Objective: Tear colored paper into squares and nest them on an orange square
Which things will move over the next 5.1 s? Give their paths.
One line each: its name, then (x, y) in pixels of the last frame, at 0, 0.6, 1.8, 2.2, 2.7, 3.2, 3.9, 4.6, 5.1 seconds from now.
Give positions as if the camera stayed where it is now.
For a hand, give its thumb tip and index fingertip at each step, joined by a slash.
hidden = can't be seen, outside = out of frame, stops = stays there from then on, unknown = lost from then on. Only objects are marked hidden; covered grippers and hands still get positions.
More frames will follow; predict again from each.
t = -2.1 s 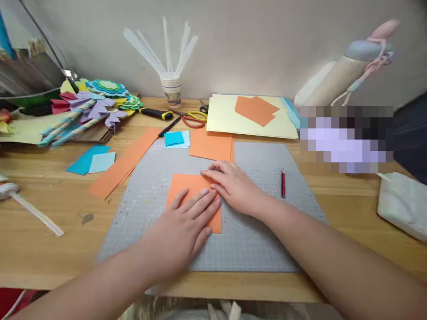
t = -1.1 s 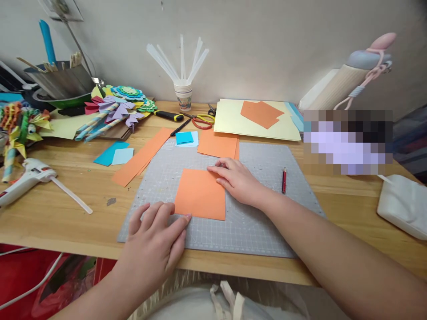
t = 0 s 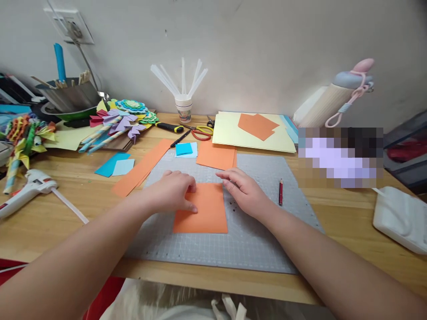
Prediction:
orange paper sheet: (202, 208) (177, 173) (186, 205) (185, 199) (184, 199) (185, 200) stops
left hand: (198, 211)/(193, 195) (170, 196)/(170, 191) (165, 230)/(166, 231) (178, 229)/(187, 215) (181, 228)/(187, 214) (180, 228)/(186, 216) (181, 227)/(188, 219) (192, 236)/(196, 225) (159, 241)/(165, 239)
right hand: (226, 182)/(216, 177) (224, 198)/(210, 182) (208, 217)/(208, 221) (205, 207)/(215, 212) (208, 220)/(199, 214) (201, 233)/(191, 227) (213, 225)/(217, 233) (208, 228)/(207, 226) (211, 228)/(210, 232)

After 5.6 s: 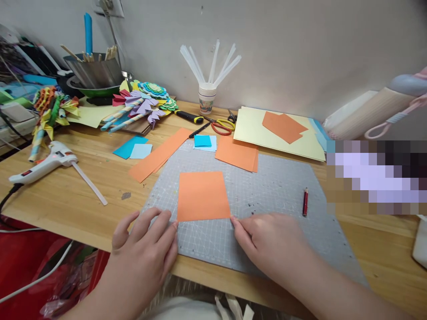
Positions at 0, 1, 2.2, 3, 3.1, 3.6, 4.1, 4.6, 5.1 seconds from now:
orange paper sheet: (204, 196) (213, 199) (217, 207) (216, 209) (216, 210) (213, 207) (210, 209) (191, 206) (182, 205)
orange paper square: hidden hidden hidden hidden hidden hidden hidden (228, 210) (249, 221)
left hand: (173, 235)/(178, 232) (195, 201)/(190, 210) (193, 195)/(201, 185) (195, 196)/(203, 182) (195, 195)/(203, 181) (187, 201)/(194, 184) (187, 202)/(194, 184) (187, 201)/(193, 183) (184, 191)/(182, 172)
right hand: (238, 221)/(250, 246) (247, 184)/(238, 179) (247, 181)/(247, 167) (246, 186)/(242, 178) (246, 186)/(243, 178) (251, 192)/(251, 178) (253, 199)/(255, 186) (255, 222)/(256, 208) (281, 238)/(276, 226)

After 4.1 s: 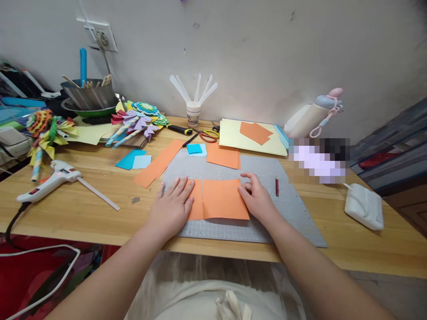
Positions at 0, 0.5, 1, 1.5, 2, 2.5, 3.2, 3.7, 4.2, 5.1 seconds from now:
orange paper sheet: (210, 199) (195, 200) (186, 202) (186, 203) (189, 204) (247, 158) (253, 132) stops
orange paper square: hidden (224, 199) (240, 205) (231, 188) (224, 153) hidden hidden hidden hidden hidden
left hand: (191, 198)/(193, 184) (190, 197)/(193, 183) (187, 190)/(182, 175) (188, 189)/(185, 188) (188, 187)/(185, 188) (202, 169)/(202, 166) (199, 178)/(203, 175) (216, 168)/(218, 162) (217, 166)/(214, 159) (215, 155)/(213, 143)
right hand: (241, 187)/(241, 178) (244, 204)/(244, 194) (264, 212)/(260, 206) (255, 189)/(248, 186) (236, 160)/(234, 158) (248, 148)/(253, 140) (252, 140)/(256, 132) (249, 143)/(250, 141) (231, 144)/(229, 147) (237, 156)/(264, 131)

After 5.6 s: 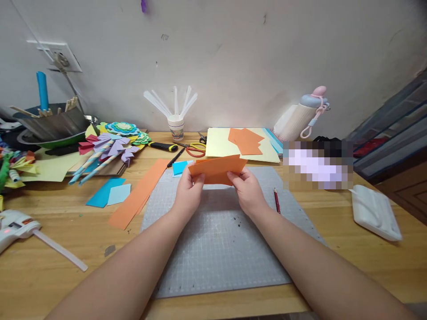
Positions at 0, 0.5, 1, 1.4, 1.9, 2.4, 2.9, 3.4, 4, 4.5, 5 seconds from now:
stack of orange squares: (217, 170) (218, 174) (229, 172) (228, 174) (230, 172) (228, 175) (223, 173) (219, 172) (217, 163) (213, 171) (213, 168)
small blue paper squares: (180, 168) (180, 168) (180, 168) (183, 168) (186, 162) (214, 187) (213, 184) (211, 182) (222, 177) (219, 181) (219, 180)
left hand: (204, 175)/(202, 164) (206, 175)/(206, 163) (186, 160)/(183, 156) (186, 156)/(184, 153) (190, 155)/(187, 152) (214, 174)/(211, 169) (211, 182)/(210, 178) (208, 178)/(207, 173) (211, 173)/(205, 167) (206, 176)/(204, 172) (200, 172)/(196, 165)
right hand: (228, 173)/(226, 166) (227, 174)/(226, 166) (234, 174)/(233, 170) (234, 176)/(232, 171) (234, 174)/(233, 168) (219, 187)/(218, 178) (226, 186)/(224, 172) (221, 188)/(222, 173) (223, 179)/(224, 179) stops

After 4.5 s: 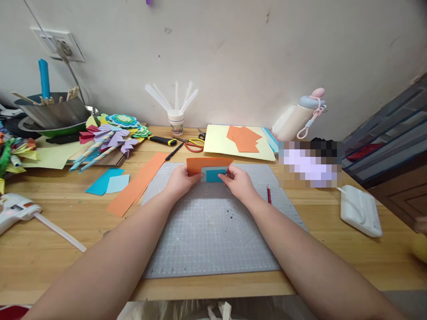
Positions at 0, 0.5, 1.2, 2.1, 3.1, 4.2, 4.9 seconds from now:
stack of orange squares: (209, 165) (209, 163) (211, 160) (216, 156) (209, 164) (188, 162) (188, 164)
small blue paper squares: (214, 175) (215, 174) (214, 175) (219, 170) (199, 171) (179, 165) (178, 168)
pale yellow paper sheet: (238, 142) (238, 142) (238, 142) (238, 142) (238, 142) (229, 132) (223, 103)
left hand: (202, 170)/(201, 167) (196, 166)/(193, 159) (207, 185)/(204, 170) (207, 179)/(193, 165) (193, 173)/(189, 169) (172, 158)/(174, 152) (176, 162)/(169, 145)
right hand: (219, 175)/(221, 175) (220, 175)/(220, 177) (219, 177)/(218, 175) (221, 172)/(225, 176) (220, 173)/(221, 162) (239, 138)/(241, 140) (248, 139)/(237, 134)

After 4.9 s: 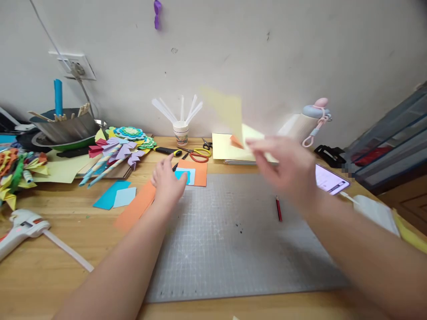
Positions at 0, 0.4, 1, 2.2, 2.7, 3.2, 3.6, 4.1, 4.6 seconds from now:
pale yellow paper sheet: (232, 119) (226, 244) (200, 246) (188, 246) stops
red pencil: (278, 209) (278, 209) hidden (209, 313) (210, 309) stops
left hand: (183, 174)/(176, 157) (183, 296)/(190, 269) outside/(173, 300) outside/(150, 304) stops
right hand: (258, 154)/(247, 149) (224, 291)/(201, 286) unknown

